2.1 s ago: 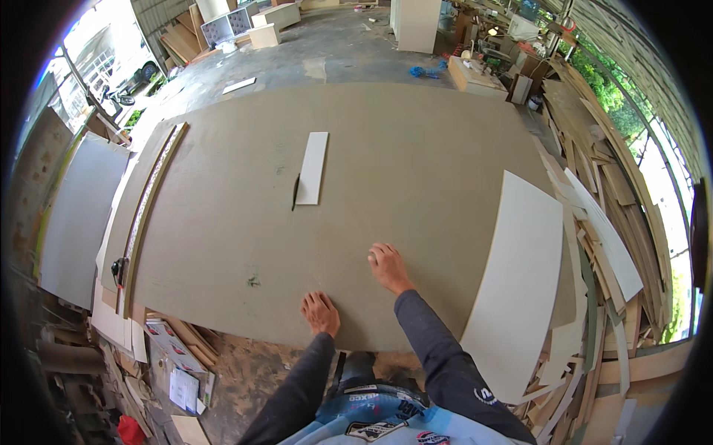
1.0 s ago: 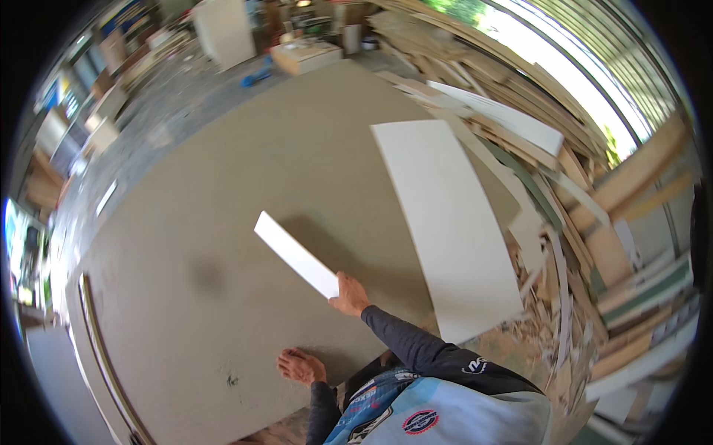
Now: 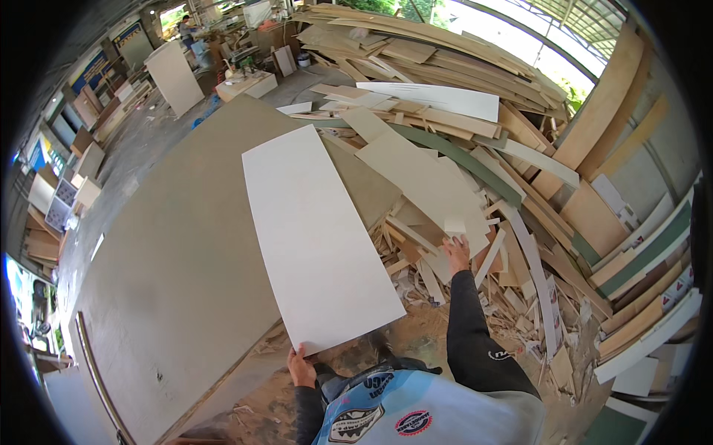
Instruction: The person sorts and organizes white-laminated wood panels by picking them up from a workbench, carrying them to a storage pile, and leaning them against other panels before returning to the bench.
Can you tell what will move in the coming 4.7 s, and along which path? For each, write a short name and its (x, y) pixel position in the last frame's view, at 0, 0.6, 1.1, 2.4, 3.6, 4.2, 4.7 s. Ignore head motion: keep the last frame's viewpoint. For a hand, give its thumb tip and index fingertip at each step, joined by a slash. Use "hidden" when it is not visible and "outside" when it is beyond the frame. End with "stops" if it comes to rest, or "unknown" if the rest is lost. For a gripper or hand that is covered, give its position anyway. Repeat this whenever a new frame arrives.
wide white laminated panel: (312, 239) (310, 261) (246, 392) outside outside stops
left hand: (303, 344)/(305, 340) (318, 370)/(317, 366) outside outside (476, 429)/(474, 424) (520, 422)/(517, 421) (487, 414)/(487, 409)
right hand: (454, 240)/(455, 239) (392, 276)/(389, 272) (343, 381)/(343, 377) outside outside outside outside

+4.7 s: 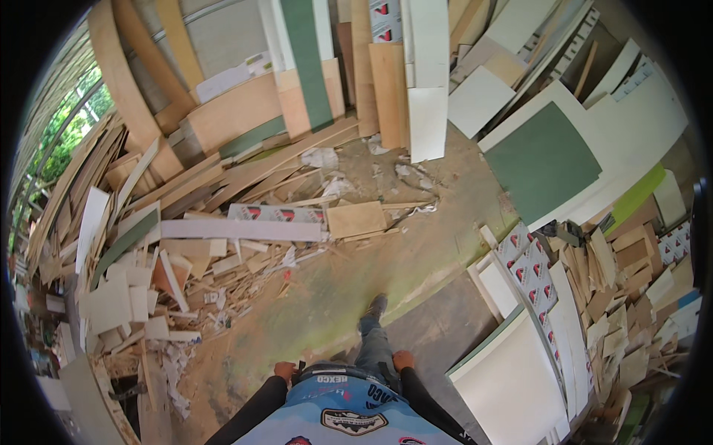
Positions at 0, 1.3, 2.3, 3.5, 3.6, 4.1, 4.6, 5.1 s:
left hand: (297, 371)/(295, 366) (362, 172)/(360, 173) (394, 213)/(391, 214) (427, 228)/(427, 232) (426, 229)/(425, 233) (402, 246)/(403, 251) (401, 255)/(398, 257) (390, 253)/(396, 256)
right hand: (395, 355)/(395, 356) (456, 228)/(456, 230) (452, 170)/(453, 174) (420, 150)/(420, 151) (413, 150)/(412, 150) (419, 182)/(417, 182) (431, 185)/(431, 187) (439, 193)/(442, 193)

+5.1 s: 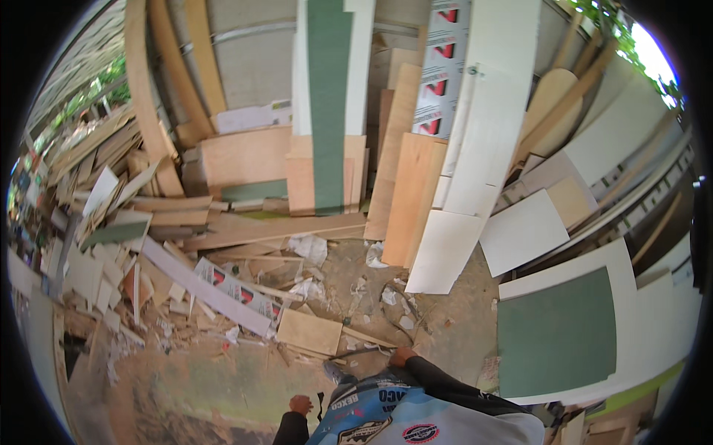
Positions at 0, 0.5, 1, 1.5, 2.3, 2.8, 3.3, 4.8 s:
left hand: (305, 394)/(311, 398) (330, 369)/(326, 368) (408, 337)/(404, 337) (434, 315)/(428, 314) (521, 293)/(519, 293) (521, 349)/(519, 346) (523, 376)/(521, 374) (513, 441)/(511, 440)
right hand: (390, 363)/(397, 361) (421, 367)/(423, 369) (469, 370)/(468, 374) (477, 377)/(473, 381) (503, 375)/(496, 378) (489, 418)/(482, 418) (481, 421)/(476, 419) outside

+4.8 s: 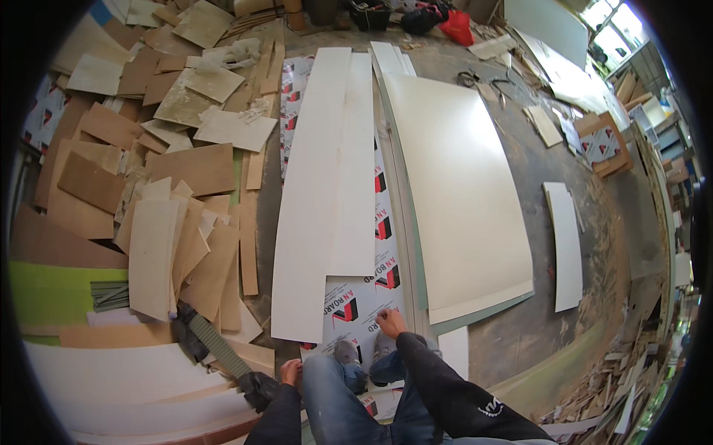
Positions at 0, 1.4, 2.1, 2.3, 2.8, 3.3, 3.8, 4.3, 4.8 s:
long narrow white laminated plank: (311, 184) (293, 189) (291, 194) (289, 194) (290, 200) (283, 205) (289, 211) (290, 205) (293, 198)
shorter white laminated plank: (355, 165) (342, 172) (343, 173) (342, 174) (337, 175) (336, 176) (340, 175) (332, 175) (318, 156)
left hand: (299, 361)/(301, 360) (269, 337)/(279, 346) (285, 340)/(294, 342) (286, 340)/(295, 344) (290, 339)/(300, 344) (299, 340)/(309, 344) (305, 336)/(315, 341) (298, 334)/(308, 336) (301, 328)/(310, 331)
right hand: (377, 318)/(381, 317) (354, 274)/(367, 262) (357, 267)/(368, 272) (355, 267)/(369, 269) (361, 273)/(366, 273) (361, 270)/(364, 271) (362, 265)/(371, 268) (352, 256)/(363, 257) (317, 262)/(324, 254)

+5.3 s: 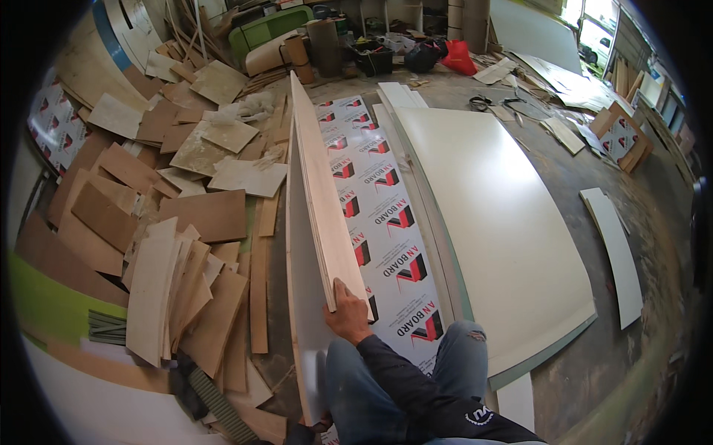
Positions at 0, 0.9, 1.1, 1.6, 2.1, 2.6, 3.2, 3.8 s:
long narrow white laminated plank: (299, 250) (306, 236) (316, 239) (321, 238) (318, 240) (306, 242) (299, 242) (298, 240)
shorter white laminated plank: (323, 195) (370, 205) (378, 208) (371, 209) (373, 212) (365, 214) (362, 216) (357, 213)
left hand: (317, 396)/(326, 399) (282, 396)/(295, 402) (295, 395)/(309, 402) (310, 400)/(324, 401) (310, 403)/(321, 414) (303, 407)/(314, 416) (300, 401)/(305, 402) (314, 402)/(311, 401)
right hand: (328, 305)/(339, 281) (410, 294)/(409, 290) (414, 304)/(414, 303) (397, 313)/(396, 314) (349, 342)/(350, 330) (339, 340)/(338, 330) (373, 320)/(379, 312) (391, 313)/(407, 316)

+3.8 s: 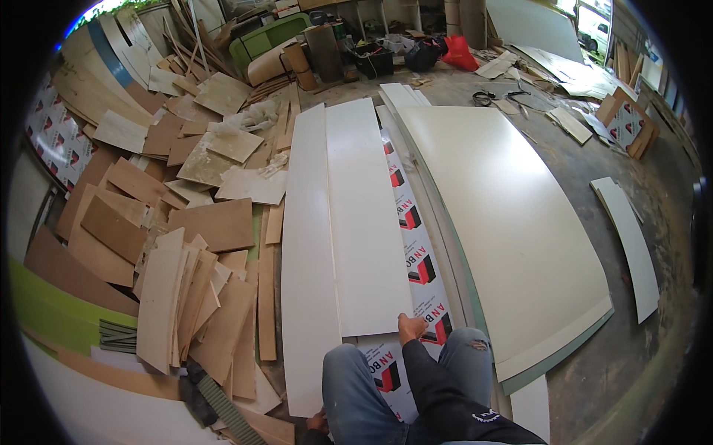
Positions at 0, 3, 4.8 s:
long narrow white laminated plank: (308, 247) hidden (317, 236)
shorter white laminated plank: (364, 217) (392, 213) (389, 206)
right hand: (402, 317)/(419, 320) (458, 290)/(469, 284) (434, 353)/(433, 355)

